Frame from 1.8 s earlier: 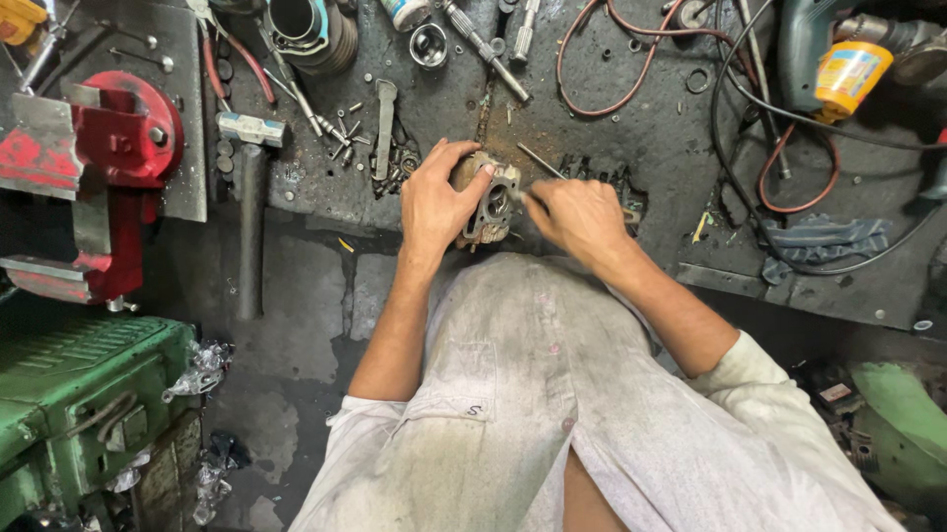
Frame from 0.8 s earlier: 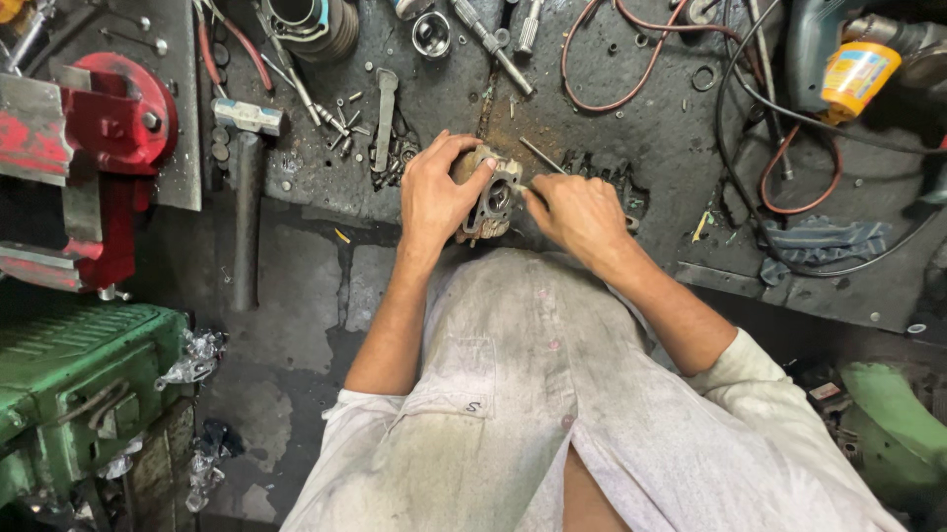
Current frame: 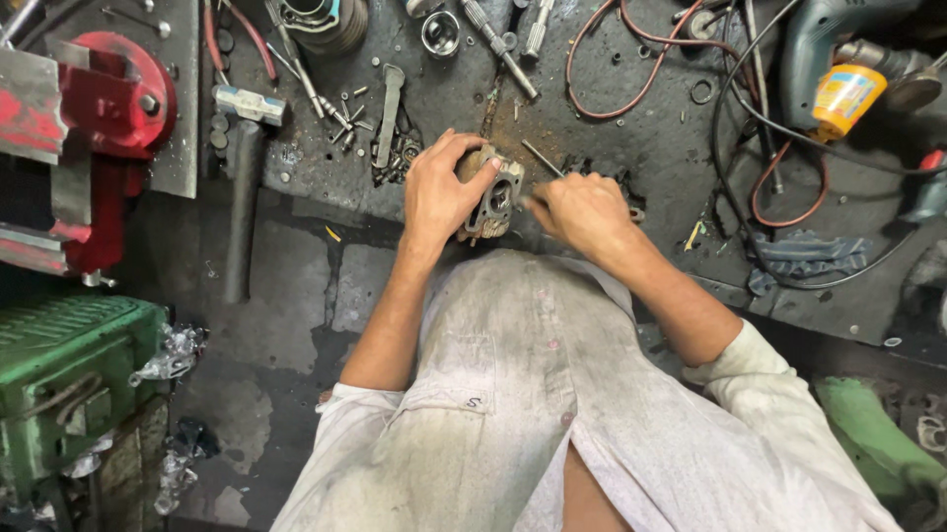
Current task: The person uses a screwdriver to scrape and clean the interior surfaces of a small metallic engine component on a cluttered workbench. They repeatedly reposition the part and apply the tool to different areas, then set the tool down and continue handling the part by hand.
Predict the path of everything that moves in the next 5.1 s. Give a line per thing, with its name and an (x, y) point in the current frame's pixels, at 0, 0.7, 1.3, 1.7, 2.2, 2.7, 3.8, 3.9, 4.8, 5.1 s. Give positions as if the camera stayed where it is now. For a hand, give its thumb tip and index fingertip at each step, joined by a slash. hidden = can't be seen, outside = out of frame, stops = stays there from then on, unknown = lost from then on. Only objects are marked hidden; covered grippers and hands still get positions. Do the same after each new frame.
thin flat metal scraper blade: (524, 199) (525, 203) (520, 202) (519, 196) (522, 190) (522, 211) (522, 228) (531, 220) (520, 205) (521, 201)
left hand: (495, 163)/(479, 144) (498, 164)/(481, 142) (499, 163)/(481, 142) (491, 160)/(478, 139) (494, 157)/(480, 140) (493, 156)/(483, 141) (474, 149)/(465, 129) (476, 148)/(469, 131) (484, 155)/(476, 138) (495, 157)/(480, 137)
right hand: (526, 209)/(543, 206) (526, 209)/(551, 208) (524, 203)/(537, 197) (521, 203)/(534, 195) (525, 196)/(543, 195) (523, 216)/(535, 215) (525, 224)/(545, 225) (533, 215)/(555, 216) (525, 212)/(535, 205) (530, 208)/(544, 200)

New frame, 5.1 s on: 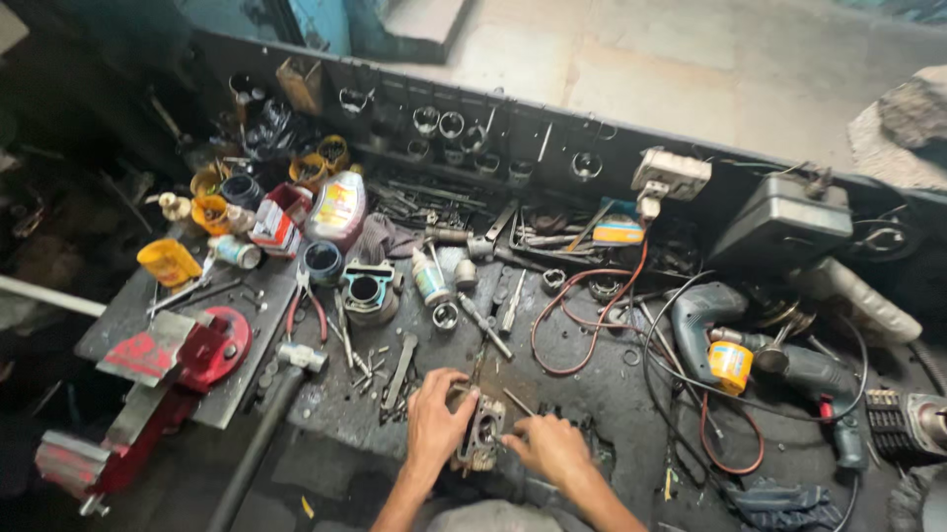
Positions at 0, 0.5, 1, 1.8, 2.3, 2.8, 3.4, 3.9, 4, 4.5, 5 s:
small metal engine cylinder head: (481, 429) (478, 431) (470, 429) (479, 434) (481, 435) (477, 438) (471, 440) (470, 441) (469, 443) (492, 449) (471, 428)
thin flat metal scraper blade: (499, 437) (499, 436) (488, 441) (510, 439) (516, 455) (508, 449) (504, 441) (499, 450) (491, 475) (564, 470) (525, 446)
left hand: (475, 394)/(464, 378) (471, 393)/(475, 381) (465, 394)/(472, 382) (470, 394)/(473, 375) (472, 399)/(470, 379) (472, 398)/(469, 380) (466, 400)/(464, 387) (466, 403)/(464, 387) (469, 409)/(460, 386) (495, 455)/(496, 419) (454, 464)/(424, 435)
right hand: (506, 443)/(519, 438) (503, 436)/(516, 434) (486, 447)/(505, 452) (510, 455)/(518, 434) (529, 473)/(518, 452) (522, 459)/(511, 444) (514, 451)/(507, 439) (510, 460)/(504, 445) (501, 486)/(492, 475) (566, 480)/(560, 468) (535, 462)/(540, 450)

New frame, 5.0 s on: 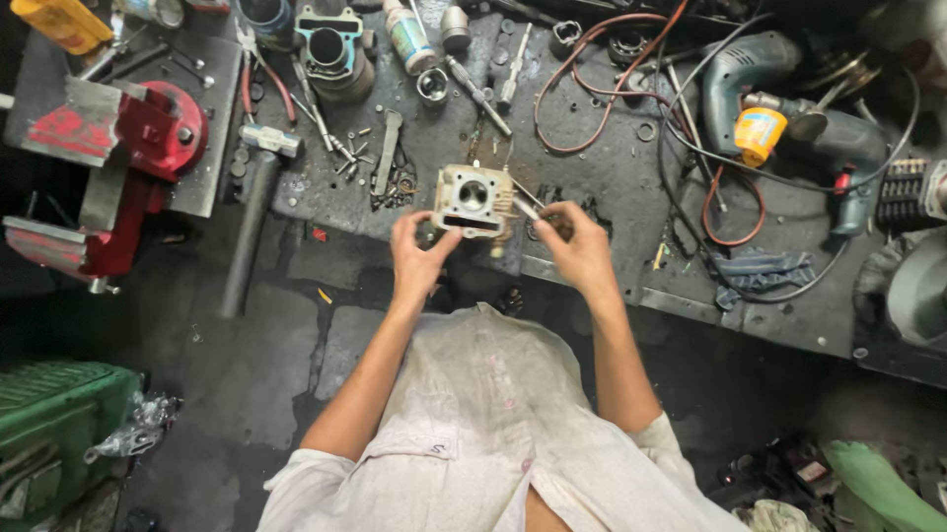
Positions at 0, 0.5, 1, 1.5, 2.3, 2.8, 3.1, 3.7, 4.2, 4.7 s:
thin flat metal scraper blade: (530, 213) (495, 201) (491, 187) (487, 190) (478, 187) (488, 185) (485, 187) (523, 198) (538, 233) (502, 236)
left hand: (458, 234)/(425, 210) (480, 230)/(430, 177) (479, 230)/(432, 177) (477, 231)/(432, 178) (476, 232)/(430, 179) (475, 231)/(430, 177) (476, 231)/(431, 178) (485, 240)/(435, 186) (465, 178)/(460, 167) (459, 188)/(454, 177)
right hand: (539, 226)/(545, 216) (492, 214)/(493, 203) (492, 192)/(497, 180) (488, 198)/(495, 188) (486, 197)/(495, 185) (493, 186)/(506, 178) (487, 197)/(495, 185) (533, 207)/(535, 201) (547, 247)/(548, 236) (513, 249)/(517, 239)

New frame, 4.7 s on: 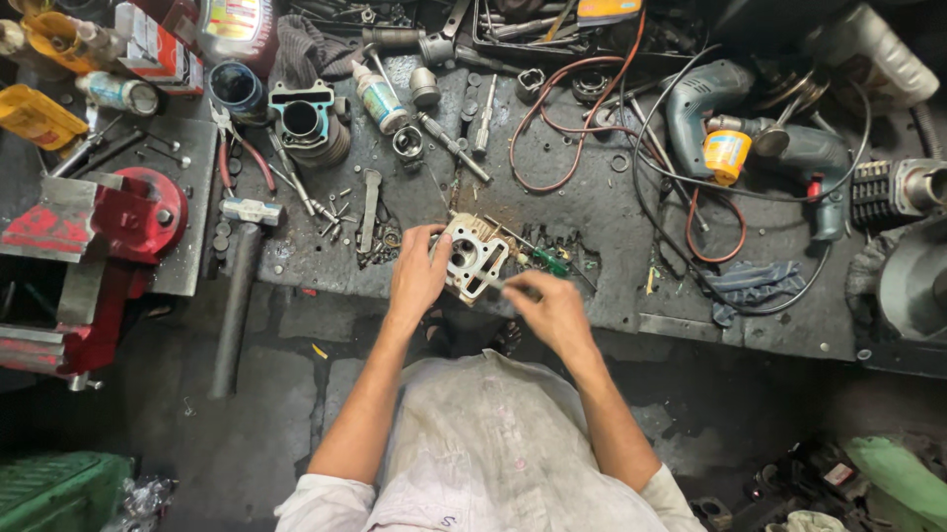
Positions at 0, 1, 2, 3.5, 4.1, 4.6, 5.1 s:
thin flat metal scraper blade: (496, 284) (497, 286) (510, 269) (521, 260) (519, 246) (527, 256) (498, 236)
left hand: (447, 240)/(440, 229) (444, 237)/(442, 222) (446, 238)/(445, 224) (499, 283)/(441, 222) stops
right hand: (508, 296)/(511, 284) (510, 293)/(513, 281) (519, 285)/(520, 275) (535, 271)/(539, 261) (535, 255)/(536, 244) (540, 266)/(543, 255) (506, 245)/(509, 232)

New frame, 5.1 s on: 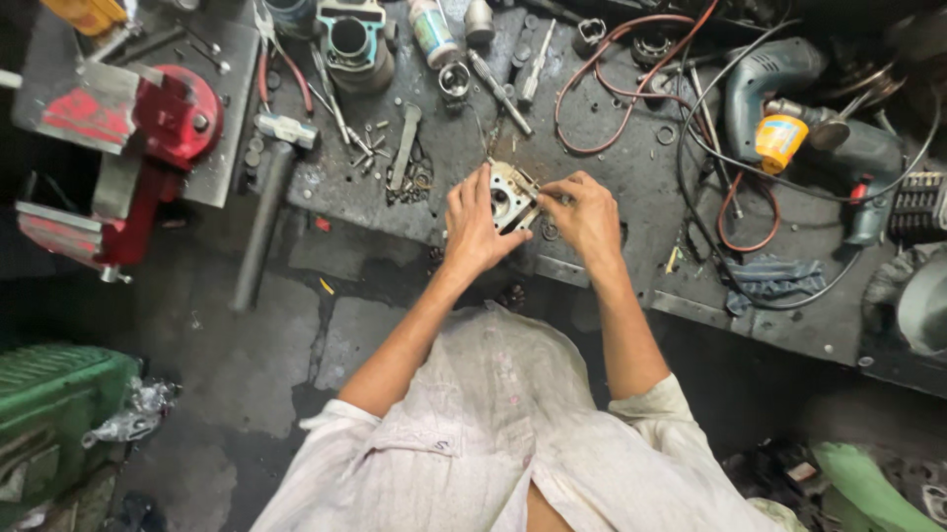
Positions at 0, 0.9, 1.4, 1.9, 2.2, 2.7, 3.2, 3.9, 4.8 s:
small metal engine cylinder head: (507, 199) (507, 200) (508, 199) (506, 197) (496, 197) (491, 193) (487, 193) stops
thin flat metal scraper blade: (534, 191) (545, 199) (564, 213) (549, 203) (541, 220) (548, 217) (546, 222) (542, 238) (539, 239)
left hand: (526, 238)/(482, 164) (527, 238)/(482, 166) (528, 236)/(481, 165) (525, 236)/(481, 162) (495, 244)/(494, 155) (469, 233)/(506, 157) (482, 235)/(492, 182) (534, 238)/(486, 191) (534, 233)/(486, 187)
right hand: (541, 201)/(545, 189) (561, 212)/(564, 201) (579, 226)/(582, 214) (564, 216)/(567, 205) (554, 232)/(557, 220) (555, 221)/(551, 214) (555, 258)/(558, 228) (548, 243)/(551, 236) (540, 246)/(544, 238)

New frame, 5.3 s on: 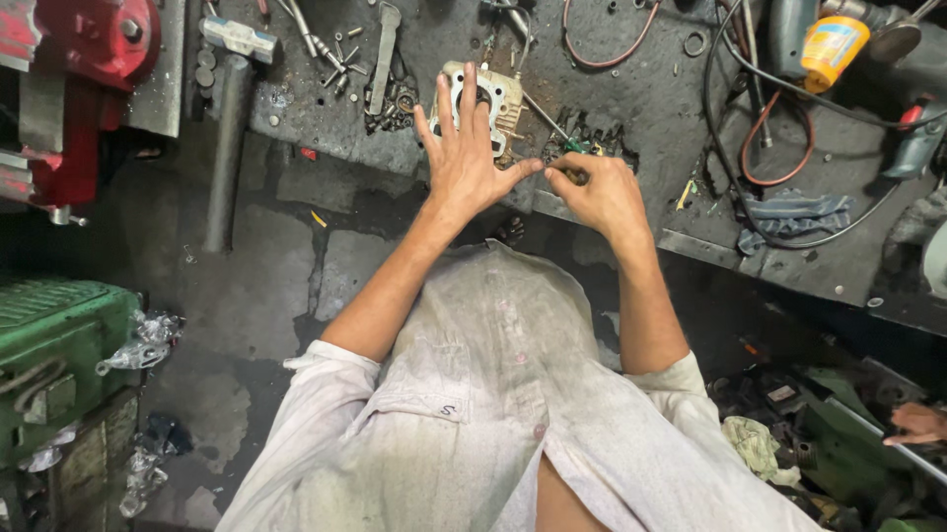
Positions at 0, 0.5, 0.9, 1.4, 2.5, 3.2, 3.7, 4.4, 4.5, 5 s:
small metal engine cylinder head: (478, 111) (481, 109) (479, 112) (480, 109) (489, 101) (491, 101) (492, 96) (493, 101) (493, 102) (484, 99)
thin flat metal scraper blade: (549, 168) (551, 161) (548, 167) (555, 159) (553, 164) (551, 164) (557, 152) (555, 153) (596, 142) (598, 150)
left hand: (542, 164)/(479, 108) (548, 156)/(483, 101) (544, 166)/(480, 102) (548, 155)/(484, 104) (543, 168)/(491, 101) (545, 163)/(491, 97) (552, 151)/(491, 102) (544, 159)/(494, 96) (536, 165)/(495, 97) (504, 157)/(486, 97)
right hand: (550, 174)/(555, 167) (551, 169)/(557, 162) (550, 175)/(554, 168) (555, 166)/(566, 163) (553, 171)/(559, 166) (551, 173)/(556, 166) (558, 158)/(563, 153) (563, 168)/(565, 158) (595, 166)/(593, 162) (600, 180)/(594, 177)

